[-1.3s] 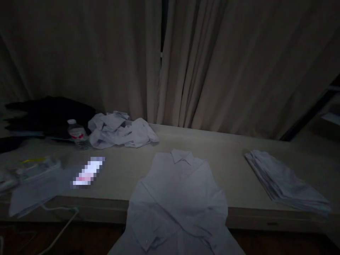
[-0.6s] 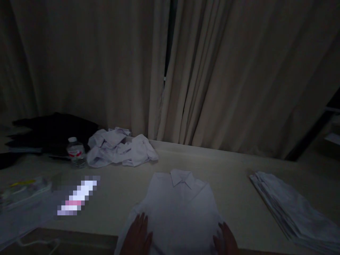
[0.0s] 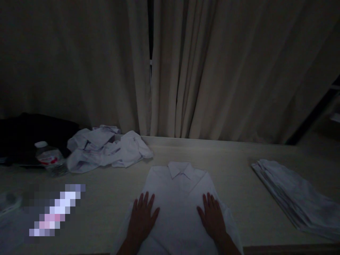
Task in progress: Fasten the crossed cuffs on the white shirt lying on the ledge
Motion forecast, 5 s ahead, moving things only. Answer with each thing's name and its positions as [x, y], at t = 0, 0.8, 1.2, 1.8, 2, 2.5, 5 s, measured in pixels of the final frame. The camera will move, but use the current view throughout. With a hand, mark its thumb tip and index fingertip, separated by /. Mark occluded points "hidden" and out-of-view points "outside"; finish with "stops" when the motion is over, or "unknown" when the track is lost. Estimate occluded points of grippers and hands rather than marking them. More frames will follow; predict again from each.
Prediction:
white long-sleeved collared shirt: [178, 228] [178, 228] [178, 228] [178, 228] [178, 228] [178, 228] [183, 254]
left hand: [158, 210]/[154, 195] [160, 199]/[156, 187] stops
right hand: [198, 208]/[204, 195] [197, 199]/[203, 188] [197, 199]/[203, 188] [197, 199]/[203, 189] [197, 199]/[203, 189] [197, 200]/[203, 189] outside

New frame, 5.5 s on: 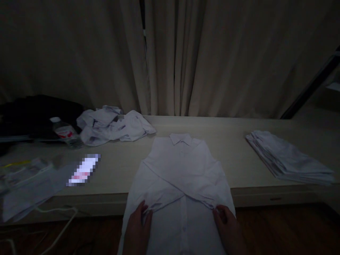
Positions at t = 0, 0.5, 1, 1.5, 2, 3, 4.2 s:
white long-sleeved collared shirt: [182, 193] [184, 193] [185, 197] stops
left hand: [150, 212]/[146, 205] [150, 212]/[151, 205] [155, 216]/[156, 213] [159, 217]/[159, 214] [161, 219]/[162, 215] [157, 217]/[159, 215] [161, 217]/[160, 214]
right hand: [215, 210]/[216, 210] [166, 217]/[165, 218] [159, 211]/[160, 214] [163, 211]/[163, 213] [166, 208]/[164, 214] [164, 212]/[163, 216] [164, 212]/[163, 216]

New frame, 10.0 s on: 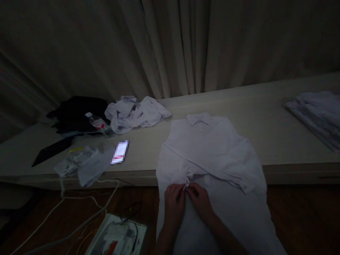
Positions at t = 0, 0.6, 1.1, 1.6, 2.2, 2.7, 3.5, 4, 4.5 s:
right hand: [187, 189]/[185, 188] [187, 191]/[187, 192] [187, 191]/[185, 190] [187, 191]/[184, 190] [189, 190]/[187, 180] [186, 191]/[185, 184] [188, 193]/[186, 189] [188, 192]/[187, 192] [186, 193]/[185, 192]

